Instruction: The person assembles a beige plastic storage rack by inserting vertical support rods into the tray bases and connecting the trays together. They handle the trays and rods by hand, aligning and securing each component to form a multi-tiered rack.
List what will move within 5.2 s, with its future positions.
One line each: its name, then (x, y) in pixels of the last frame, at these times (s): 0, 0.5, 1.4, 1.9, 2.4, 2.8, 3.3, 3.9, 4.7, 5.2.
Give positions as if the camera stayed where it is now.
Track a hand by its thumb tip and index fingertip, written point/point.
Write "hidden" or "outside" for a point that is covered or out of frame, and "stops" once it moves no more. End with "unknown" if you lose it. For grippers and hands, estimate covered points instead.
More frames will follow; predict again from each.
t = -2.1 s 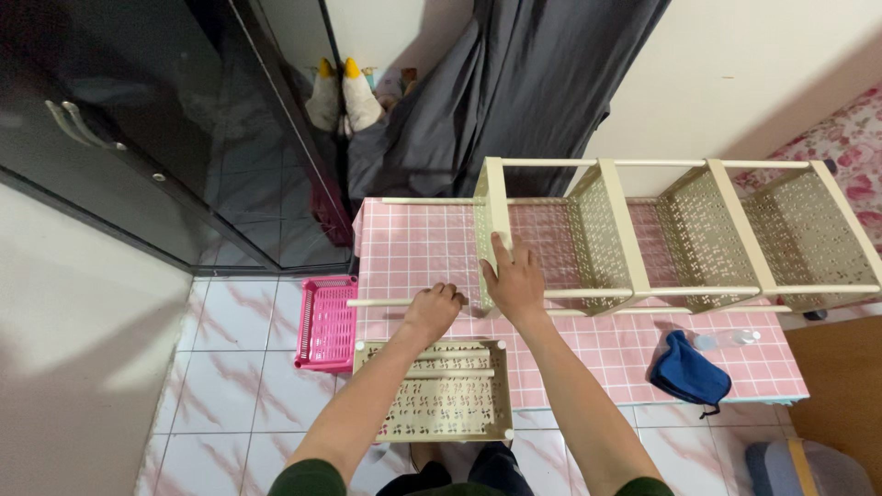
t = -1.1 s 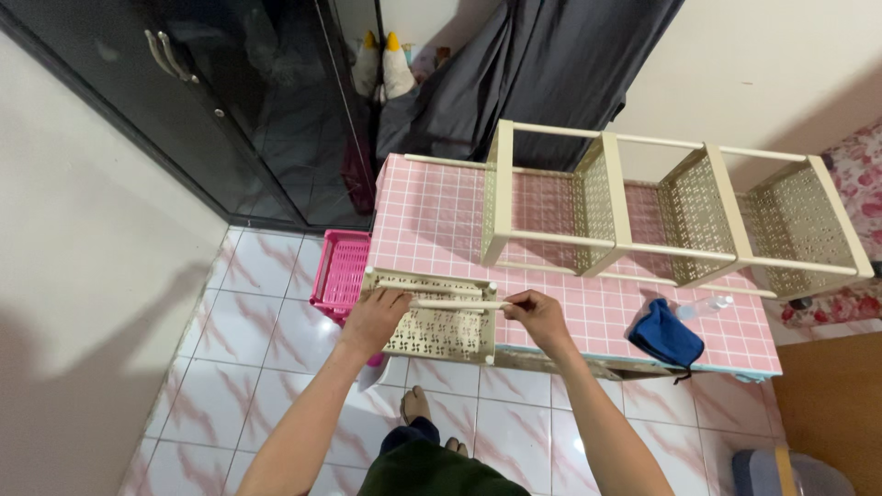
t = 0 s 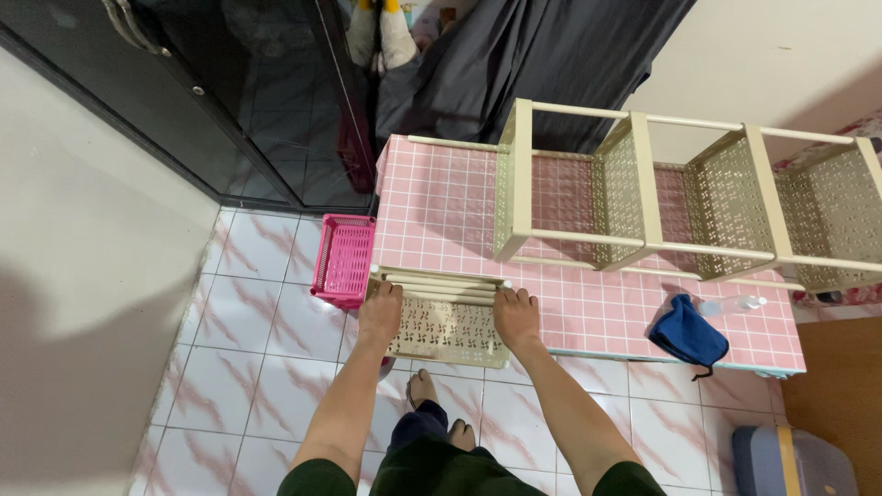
beige plastic support rod: (453, 143) (453, 143) (453, 143) (453, 143) (453, 144) (452, 153) (438, 145) (436, 132) (453, 276) (445, 294)
left hand: (390, 308)/(394, 296) (399, 298)/(396, 280) (431, 249)/(426, 227) (472, 181)/(469, 165) (493, 152)/(491, 144) (495, 158)/(497, 155) (477, 153)/(482, 150) (487, 134)/(488, 127) (402, 278)/(402, 266) (390, 302)/(394, 290)
right hand: (500, 307)/(500, 304) (496, 302)/(500, 300) (498, 238)/(504, 237) (519, 145)/(533, 119) (506, 115)/(522, 90) (515, 113)/(520, 101) (516, 116)/(521, 104) (498, 137)/(497, 130) (508, 280)/(508, 272) (500, 300)/(499, 290)

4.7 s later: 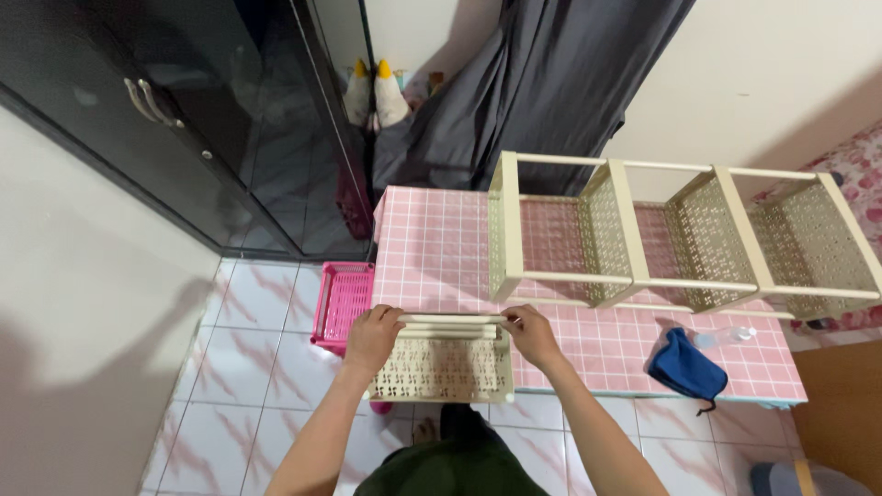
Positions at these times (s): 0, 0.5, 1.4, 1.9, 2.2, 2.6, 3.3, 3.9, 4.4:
beige plastic support rod: (445, 335) (445, 335) (445, 335) (445, 335) (452, 344) (454, 341) (441, 314) (441, 263) (443, 261)
beige plastic support rod: (451, 320) (444, 337) (441, 331) (444, 342) (449, 350) (447, 345) (435, 315) (435, 263) (437, 261)
beige perforated tray with white corner pegs: (442, 360) (442, 360) (441, 351) (440, 361) (439, 364) (438, 351) (424, 324) (424, 279) (426, 279)
left hand: (402, 324)/(400, 312) (390, 347)/(394, 335) (384, 340)/(364, 327) (368, 369)/(369, 359) (370, 362)/(355, 351) (412, 387)/(406, 369) (382, 346)/(384, 328) (384, 298)/(382, 276) (385, 297)/(383, 275)
right hand: (504, 322)/(504, 314) (498, 342)/(497, 331) (511, 334)/(521, 324) (506, 351)/(516, 334) (511, 371)/(516, 343) (502, 383)/(515, 369) (480, 368)/(476, 363) (457, 323)/(457, 317) (455, 325)/(455, 320)

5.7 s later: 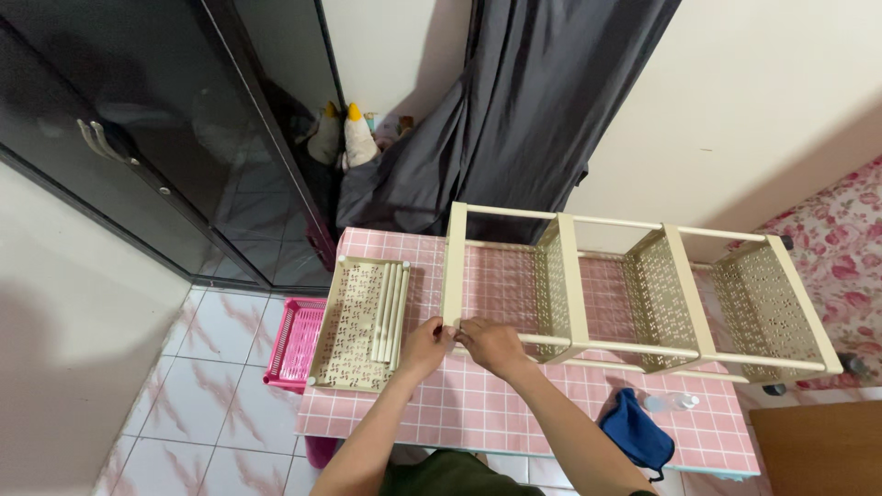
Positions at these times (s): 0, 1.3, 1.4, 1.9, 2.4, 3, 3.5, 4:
beige multi-tier plastic rack: (627, 296) (630, 295) (631, 293) (629, 287) (630, 293) (633, 288) (634, 278) (630, 291)
left hand: (451, 329)/(449, 328) (467, 252)/(455, 236) (471, 242)/(463, 227) (467, 216)/(469, 203) (469, 210)/(466, 208) (467, 209)/(464, 207) (445, 263)/(436, 255) (456, 354)/(444, 335)
right hand: (457, 338)/(461, 330) (507, 252)/(505, 239) (504, 242)/(502, 230) (486, 219)/(481, 206) (480, 224)/(478, 216) (475, 222)/(474, 206) (551, 254)/(553, 237) (576, 363)/(591, 358)

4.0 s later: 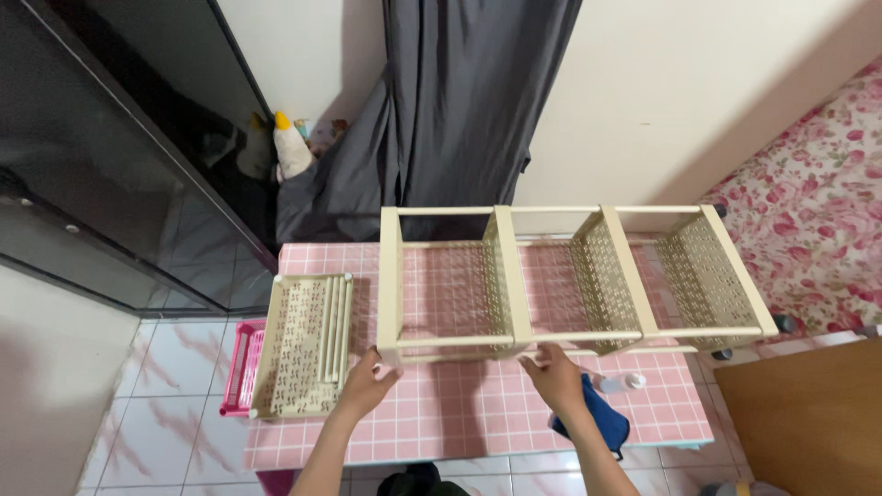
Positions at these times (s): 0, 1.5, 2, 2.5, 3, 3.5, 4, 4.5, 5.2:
beige perforated tray: (389, 284) (375, 301) (372, 285) stops
beige multi-tier plastic rack: (565, 282) (613, 312) (584, 285) (573, 281) (577, 285) (577, 285) (574, 278) (572, 270) (574, 268)
left hand: (399, 368)/(388, 349) (374, 300)/(371, 306) (369, 260)/(363, 269) (369, 251)/(366, 260) (378, 279)/(371, 274) (372, 277)/(364, 270) (368, 266)/(355, 260) (373, 215)/(375, 211) (375, 211)/(362, 194)
right hand: (522, 360)/(538, 352) (522, 287)/(536, 285) (503, 245)/(519, 246) (499, 242)/(518, 233) (387, 315)/(390, 305) (381, 316)/(388, 307) (389, 303)/(389, 292) (384, 227)/(382, 216) (382, 226)/(375, 202)

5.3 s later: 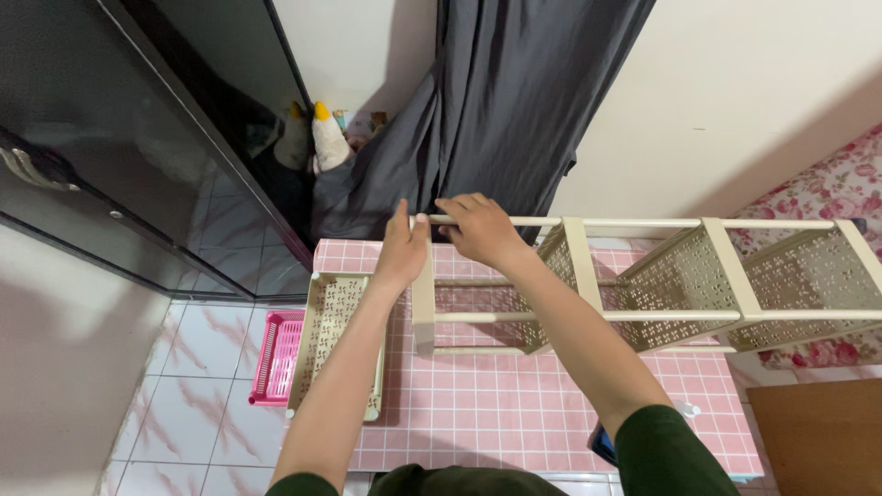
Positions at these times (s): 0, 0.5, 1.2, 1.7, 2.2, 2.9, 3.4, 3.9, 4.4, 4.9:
left hand: (421, 214)/(402, 197) (422, 348)/(408, 326) (422, 360)/(414, 345) (424, 355)/(414, 342) (425, 357)/(415, 342) (442, 352)/(415, 315) (417, 279)/(421, 267) (417, 275)/(423, 261) (429, 286)/(421, 261) (421, 285)/(416, 260)
right hand: (444, 230)/(438, 202) (473, 366)/(469, 358) (443, 357)/(437, 348) (443, 358)/(436, 345) (431, 354)/(431, 334) (443, 292)/(435, 289) (441, 290)/(433, 278) (437, 297)/(434, 279) (452, 320)/(450, 300) (440, 313)/(431, 286)

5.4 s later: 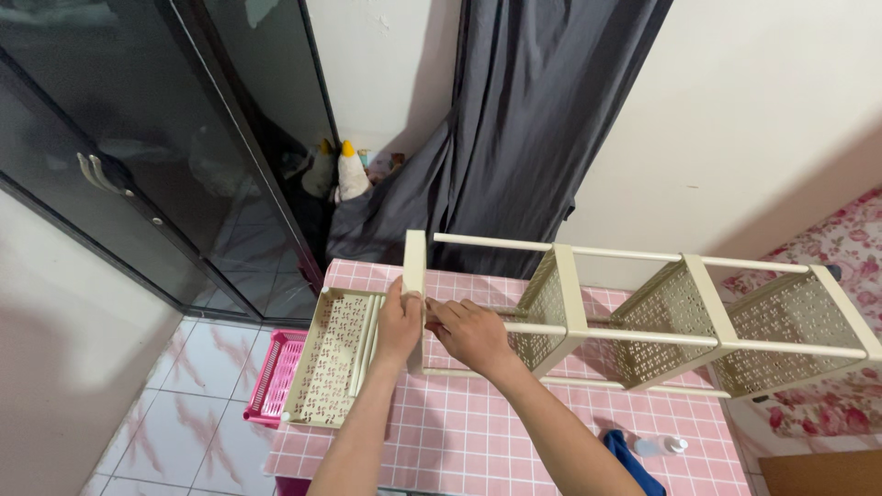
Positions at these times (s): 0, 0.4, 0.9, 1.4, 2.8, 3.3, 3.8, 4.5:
beige perforated tray: (413, 296) (402, 294) (396, 308) (388, 285) (371, 361) stops
left hand: (412, 297)/(411, 277) (401, 299)/(398, 280) (366, 313)/(369, 293) (299, 326)/(293, 312) (293, 387)/(302, 370) (296, 384)/(302, 367) (294, 386)/(303, 372) (302, 382)/(303, 369)
right hand: (432, 328)/(429, 301) (430, 331)/(434, 300) (407, 408)/(424, 365) (399, 375)/(413, 340) (386, 385)/(390, 376) (386, 381)/(393, 371) (383, 385)/(390, 370) (382, 388)/(393, 373)

